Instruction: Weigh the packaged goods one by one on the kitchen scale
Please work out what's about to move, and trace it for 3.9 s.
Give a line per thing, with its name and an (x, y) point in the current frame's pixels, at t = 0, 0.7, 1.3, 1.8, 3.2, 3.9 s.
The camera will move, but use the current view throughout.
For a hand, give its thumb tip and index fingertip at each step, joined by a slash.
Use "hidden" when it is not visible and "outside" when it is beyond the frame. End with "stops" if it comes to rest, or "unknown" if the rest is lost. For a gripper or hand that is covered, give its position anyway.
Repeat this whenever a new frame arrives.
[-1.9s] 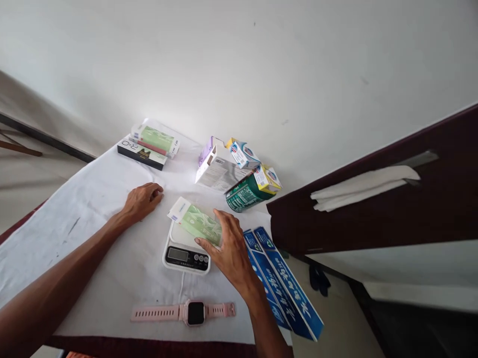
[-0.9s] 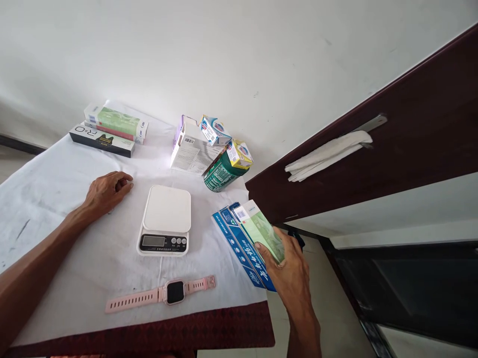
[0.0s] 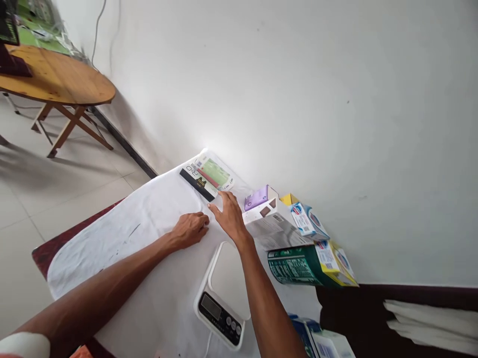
black and white R&O box: (198, 183) (229, 214) (243, 295) (238, 287) (263, 300) (251, 282)
right hand: (212, 204)/(215, 195) (233, 231)/(241, 225) (242, 317)/(268, 296) (241, 306)/(250, 287) (258, 308)/(273, 304) (213, 175)/(223, 166)

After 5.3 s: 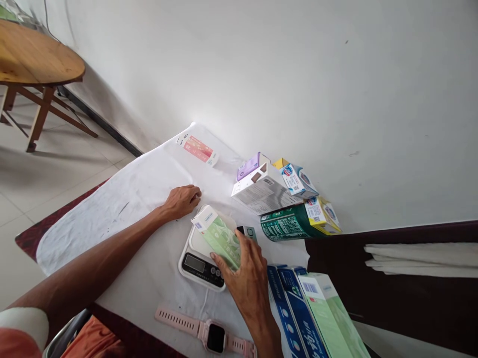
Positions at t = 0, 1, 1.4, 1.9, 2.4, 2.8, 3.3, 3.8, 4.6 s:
light green and white toothpaste box: (220, 237) (273, 265) (265, 257) (269, 265) stops
pink and white toothpaste box: (198, 149) (198, 149) (198, 149) (198, 149) (194, 146) (214, 167) (218, 233) (218, 236) (281, 264)
right hand: (216, 250)/(234, 230) (266, 271)/(287, 270) (259, 267)/(281, 262) (210, 181)/(217, 170) (194, 154)/(198, 149) (209, 173)/(221, 166) (214, 240)/(228, 228) (215, 247)/(230, 229) (272, 272)/(292, 262)

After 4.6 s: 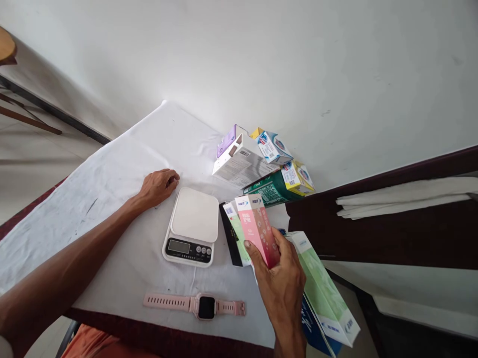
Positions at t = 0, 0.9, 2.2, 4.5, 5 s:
pink and white toothpaste box: (258, 231) (293, 256) (234, 218) (181, 130) (183, 142)
left hand: (174, 182)/(177, 181) (176, 182)/(177, 180) (174, 182)/(177, 181) (172, 139)/(172, 123) (233, 189)/(247, 169)
right hand: (249, 240)/(268, 226) (280, 266)/(307, 250) (231, 233)/(248, 211) unknown

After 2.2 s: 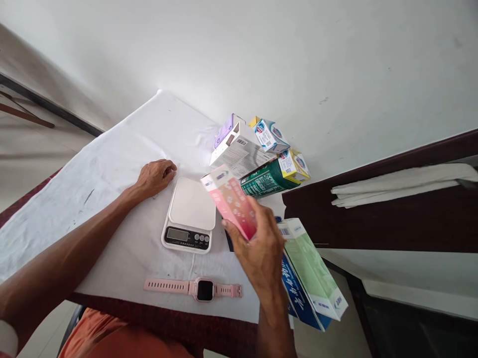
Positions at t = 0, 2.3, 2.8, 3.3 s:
light green and white toothpaste box: (246, 222) (246, 222) (246, 222) (262, 228)
pink and white toothpaste box: (232, 203) (178, 118) (180, 130) (180, 130)
left hand: (172, 173)/(175, 172) (169, 129)/(169, 111) (231, 177)/(246, 157) (255, 223)/(274, 214)

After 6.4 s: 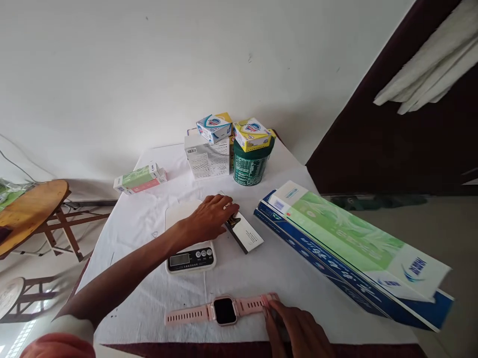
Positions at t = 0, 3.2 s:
black and white R&O box: (242, 229) (137, 168)
left hand: (224, 226)/(239, 212) (137, 171)/(135, 166)

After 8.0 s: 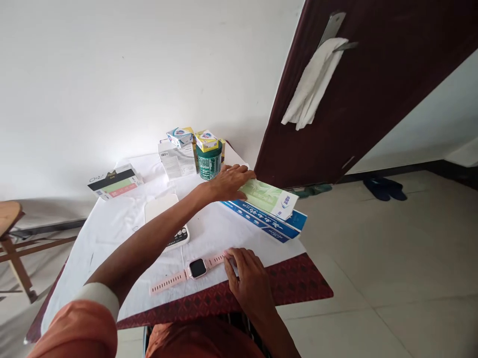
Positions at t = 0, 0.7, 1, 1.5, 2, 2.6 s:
light green and white toothpaste box: (263, 195) (163, 216) (161, 216) (111, 195) (118, 203) (118, 203)
left hand: (244, 196)/(254, 180) (155, 226)/(155, 209) (152, 225)/(155, 204) (105, 209)/(102, 196) (114, 207)/(116, 197) (237, 203)/(252, 181)

